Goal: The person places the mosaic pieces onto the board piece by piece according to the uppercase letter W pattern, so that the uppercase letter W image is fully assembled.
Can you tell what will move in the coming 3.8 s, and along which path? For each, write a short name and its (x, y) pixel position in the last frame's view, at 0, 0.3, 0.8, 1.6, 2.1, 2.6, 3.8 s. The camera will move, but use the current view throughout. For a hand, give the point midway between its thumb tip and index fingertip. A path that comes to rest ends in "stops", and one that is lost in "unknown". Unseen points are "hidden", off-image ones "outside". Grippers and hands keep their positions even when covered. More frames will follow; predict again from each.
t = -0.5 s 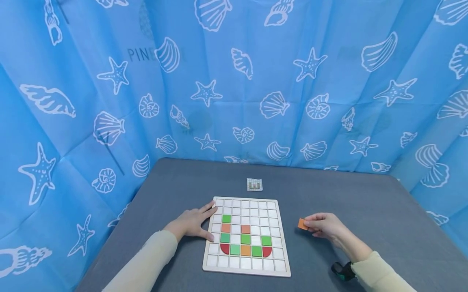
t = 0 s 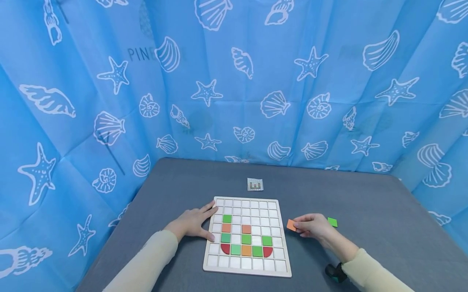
orange square mosaic tile: (292, 225) (286, 227) (276, 229) (267, 230) stops
right hand: (297, 225) (291, 225) (282, 226) (273, 227) (272, 228) (273, 229) (327, 208)

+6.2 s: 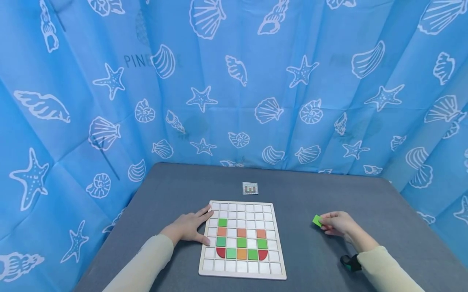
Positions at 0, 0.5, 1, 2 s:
green square mosaic tile: hidden (301, 212) (285, 215) (263, 222)

